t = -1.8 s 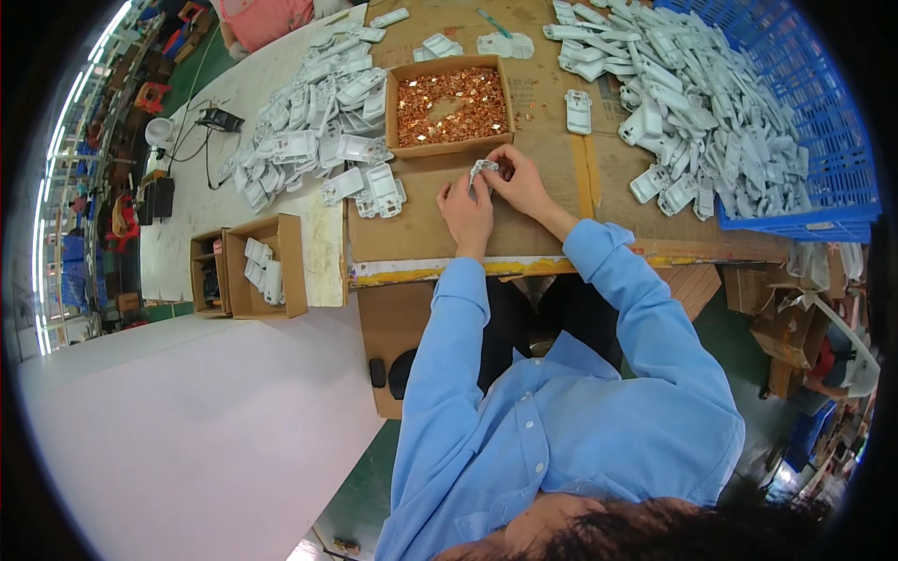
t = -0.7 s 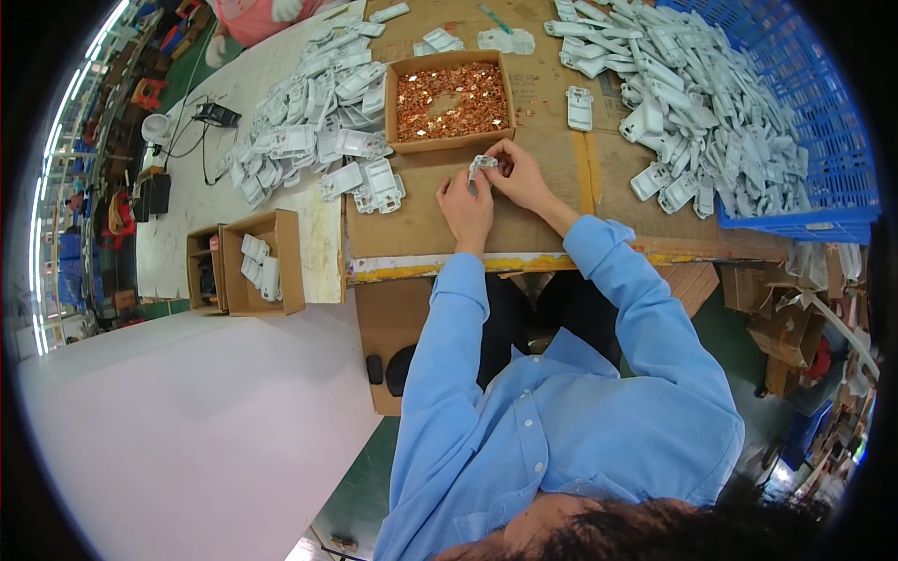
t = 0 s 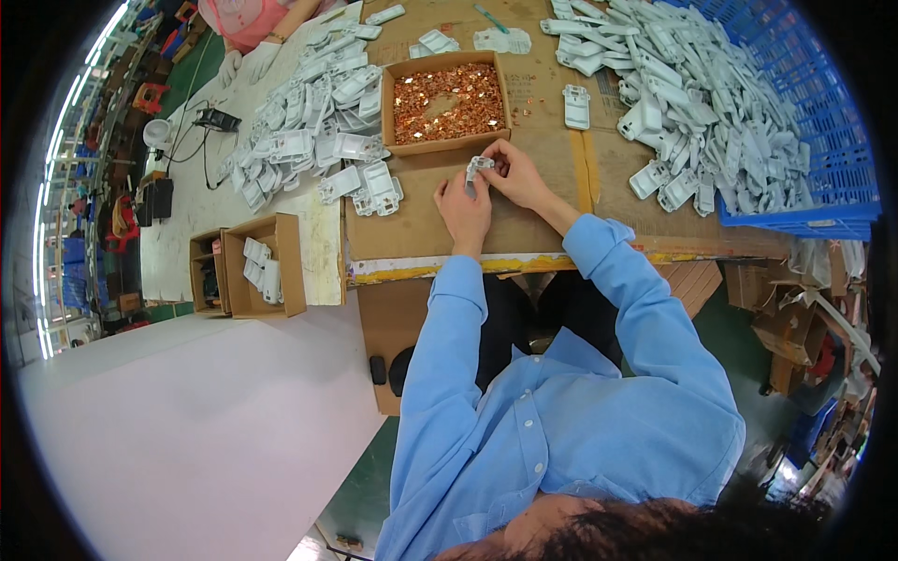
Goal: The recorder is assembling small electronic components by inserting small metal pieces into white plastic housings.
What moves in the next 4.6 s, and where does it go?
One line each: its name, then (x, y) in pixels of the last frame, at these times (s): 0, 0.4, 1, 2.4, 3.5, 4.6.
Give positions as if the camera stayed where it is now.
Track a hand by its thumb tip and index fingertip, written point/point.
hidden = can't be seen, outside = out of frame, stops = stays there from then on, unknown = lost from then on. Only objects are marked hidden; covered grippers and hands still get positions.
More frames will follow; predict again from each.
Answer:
white plastic housing: (577, 107) (577, 107) (577, 107) (578, 109) (466, 185) (478, 187)
left hand: (481, 176)/(476, 174) (480, 176)/(476, 176) (477, 172)/(471, 171) (358, 123)/(330, 118) (462, 176)/(467, 178) (473, 177)/(470, 189)
right hand: (482, 171)/(484, 160) (482, 172)/(484, 162) (480, 171)/(483, 159) (564, 130)/(572, 124) (491, 216)/(492, 207) (450, 91)/(453, 92)

